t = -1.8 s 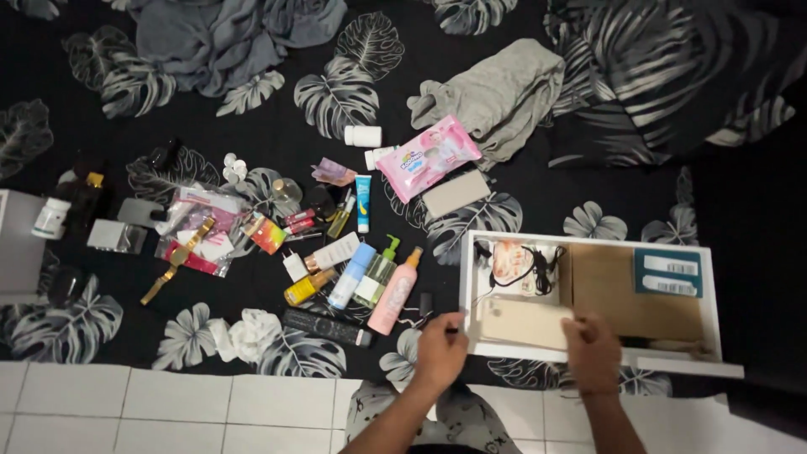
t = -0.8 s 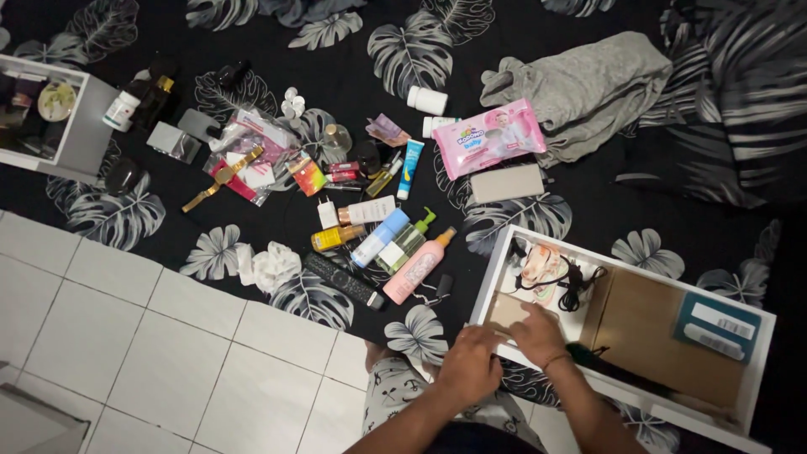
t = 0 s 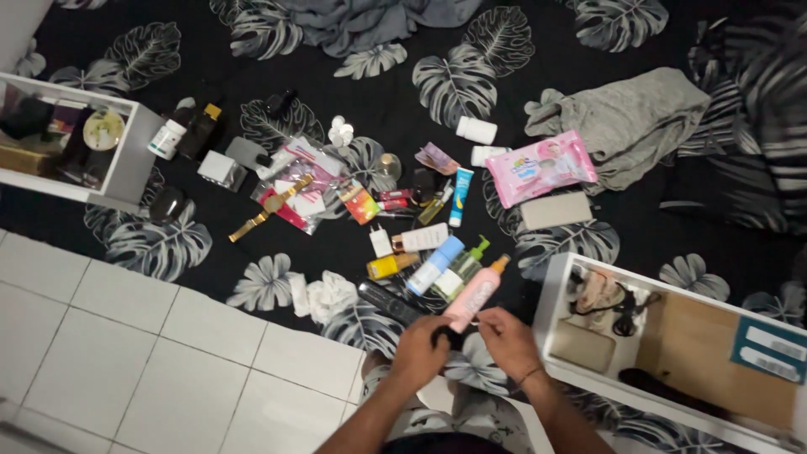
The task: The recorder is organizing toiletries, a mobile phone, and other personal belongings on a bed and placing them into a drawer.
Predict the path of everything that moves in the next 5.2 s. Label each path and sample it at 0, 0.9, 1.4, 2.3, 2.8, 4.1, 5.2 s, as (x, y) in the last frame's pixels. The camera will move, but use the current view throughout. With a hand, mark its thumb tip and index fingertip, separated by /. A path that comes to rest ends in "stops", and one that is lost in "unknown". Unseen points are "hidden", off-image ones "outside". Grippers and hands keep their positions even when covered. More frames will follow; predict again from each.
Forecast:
crumpled white tissue: (332, 295) (331, 291) (333, 290) (336, 263) stops
black jar with yellow lid: (424, 184) (413, 191) (404, 233) (411, 199) stops
white charger plug: (380, 241) (380, 241) (380, 241) (362, 250) stops
left hand: (442, 336)/(450, 319) (317, 308)/(313, 276) (324, 294)/(320, 279) (308, 289)/(311, 275) (252, 258)/(259, 246) (273, 166)/(279, 165) (294, 151)/(303, 149)
right hand: (482, 324)/(481, 318) (398, 198)/(406, 173) (396, 242)/(400, 220) (367, 234)/(364, 229) (326, 161)/(329, 143) (334, 143)/(352, 129) (262, 148)/(264, 142)

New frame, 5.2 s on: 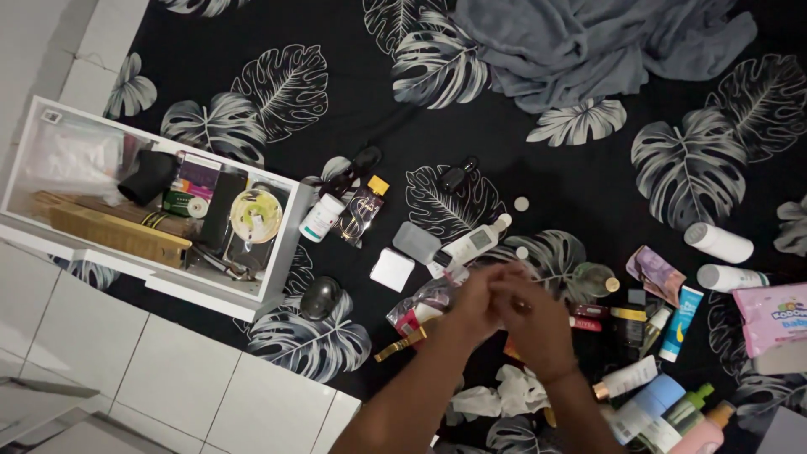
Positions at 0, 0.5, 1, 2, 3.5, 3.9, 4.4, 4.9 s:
bunch of silver coins: hidden (475, 306) (468, 297) (465, 285) (467, 334) (481, 370) outside outside
left hand: (501, 267)/(518, 269) (475, 293)/(486, 284) (467, 273)/(482, 274) (457, 247)/(460, 267) (470, 297)/(478, 297) (476, 339)/(485, 356) outside outside
right hand: (500, 298)/(497, 284) (540, 209)/(537, 196) (487, 238)/(482, 223) (529, 243)/(531, 227) (502, 332)/(500, 317) (530, 385)/(509, 370) outside outside

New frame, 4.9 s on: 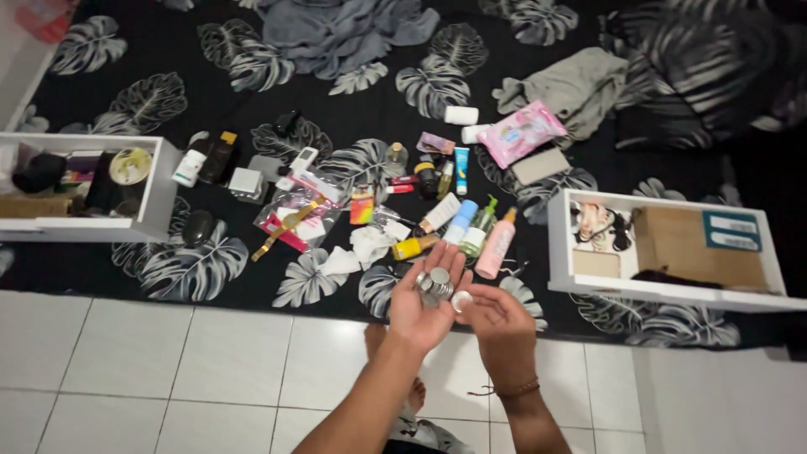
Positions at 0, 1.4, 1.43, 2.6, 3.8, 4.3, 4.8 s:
gold mobile phone: (596, 264) (596, 264) (596, 264) (593, 267) (689, 242) (664, 242) (658, 243)
bunch of silver coins: (436, 285) (584, 256) (594, 256) (618, 279) hidden hidden (677, 243)
left hand: (420, 259)/(441, 243) (559, 242)/(584, 248) (564, 243)/(588, 249) (602, 272)/(597, 272) (573, 280)/(574, 280) (584, 270)/(577, 268) (611, 275)/(607, 278)
right hand: (464, 308)/(467, 292) (598, 259)/(600, 244) (599, 264)/(600, 249) (629, 260)/(618, 248) (732, 254)/(723, 253) (702, 253)/(698, 251) (695, 252)/(689, 250)

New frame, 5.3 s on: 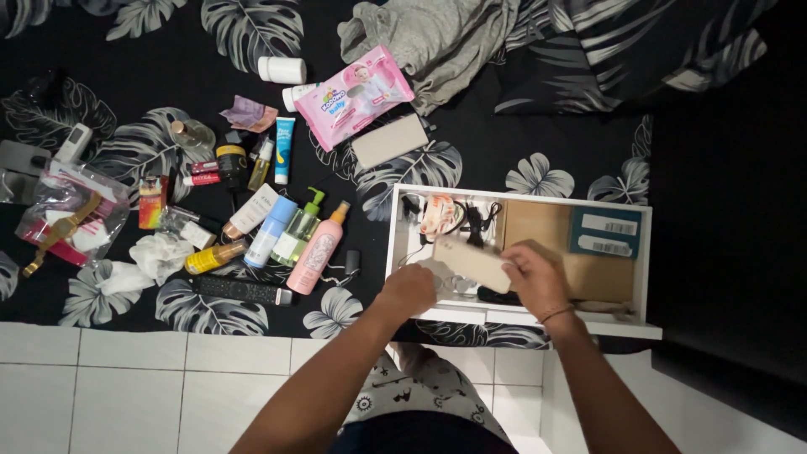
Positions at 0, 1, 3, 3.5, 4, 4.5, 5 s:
gold mobile phone: (474, 264) (375, 268) stops
white drawer with cardboard box: (521, 259) (521, 259) (522, 270) (464, 327) (358, 362) (400, 327) (488, 263)
left hand: (425, 292)/(423, 290) (422, 298)/(424, 288) (397, 302)/(399, 302) (331, 388)/(337, 377) outside/(234, 436) (253, 396)/(263, 382) (371, 297)/(369, 298)
right hand: (504, 263)/(504, 253) (489, 278)/(484, 268) unknown

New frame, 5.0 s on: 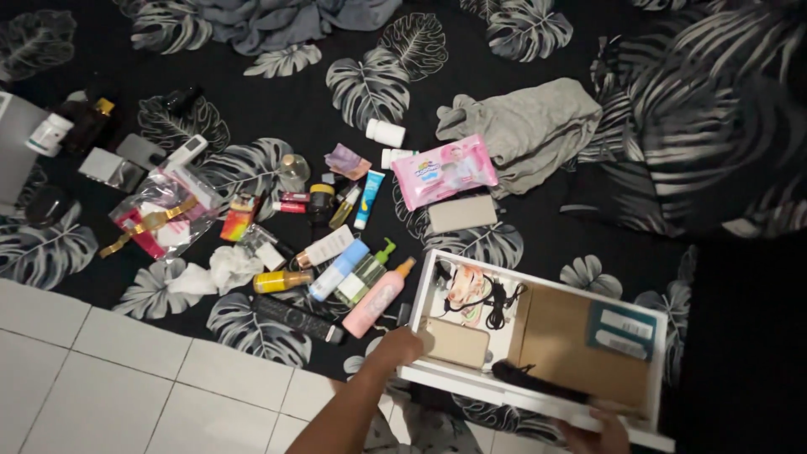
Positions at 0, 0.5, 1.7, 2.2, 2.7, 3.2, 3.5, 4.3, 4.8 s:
plain white pill bottle: (385, 132) (385, 132) (385, 193) (468, 296) (477, 333) (482, 331) (486, 335) (478, 333) (478, 333)
white pill bottle with green label: (393, 159) (393, 159) (411, 211) (494, 313) (494, 333) (499, 336) (510, 342) (501, 339) (501, 339)
left hand: (416, 350)/(412, 350) (384, 182)/(393, 175) (390, 202)/(385, 188) (479, 304)/(464, 276) (472, 325)/(471, 299) (486, 333)/(471, 307) (486, 340)/(475, 314) (447, 247)/(445, 246) (408, 191)/(408, 187)

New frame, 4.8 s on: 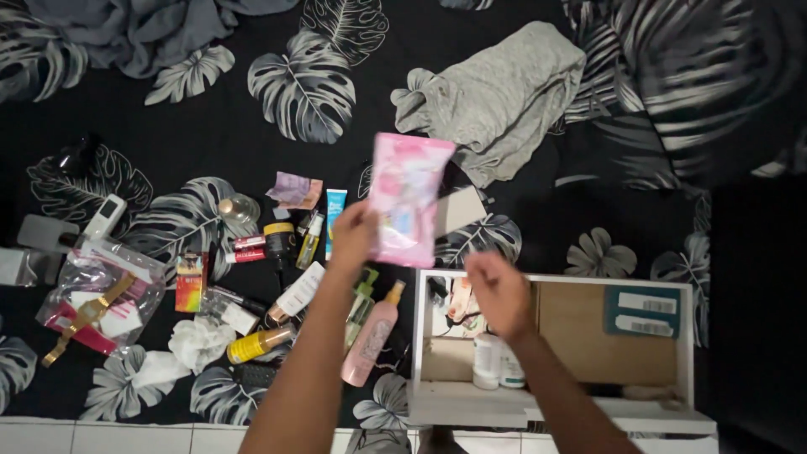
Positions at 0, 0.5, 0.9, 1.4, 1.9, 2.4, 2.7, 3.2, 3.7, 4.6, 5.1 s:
white drawer with cardboard box: (555, 347) (555, 347) (555, 347) (555, 347) (555, 347) (555, 347) (555, 347) (555, 347) (551, 347) outside outside
pink baby wipes pack: (406, 199) (323, 229) (314, 228) stops
dark sunglasses: hidden (417, 192) (441, 237) (463, 342) (444, 349) (445, 331) (434, 334) stops
left hand: (371, 217)/(370, 210) (291, 312)/(285, 298) (352, 281)/(326, 248) (474, 367)/(467, 343) (447, 369)/(465, 355) (461, 388)/(445, 357) (420, 395)/(414, 371) (421, 390)/(394, 385) (439, 405)/(400, 386) unknown
right hand: (470, 269)/(468, 260) (413, 205)/(413, 177) (432, 262)/(433, 243) (478, 395)/(479, 359) (461, 401)/(463, 376) (451, 364)/(441, 361) (459, 375)/(449, 366) (597, 420)/(577, 416) (608, 394)/(587, 383) outside outside

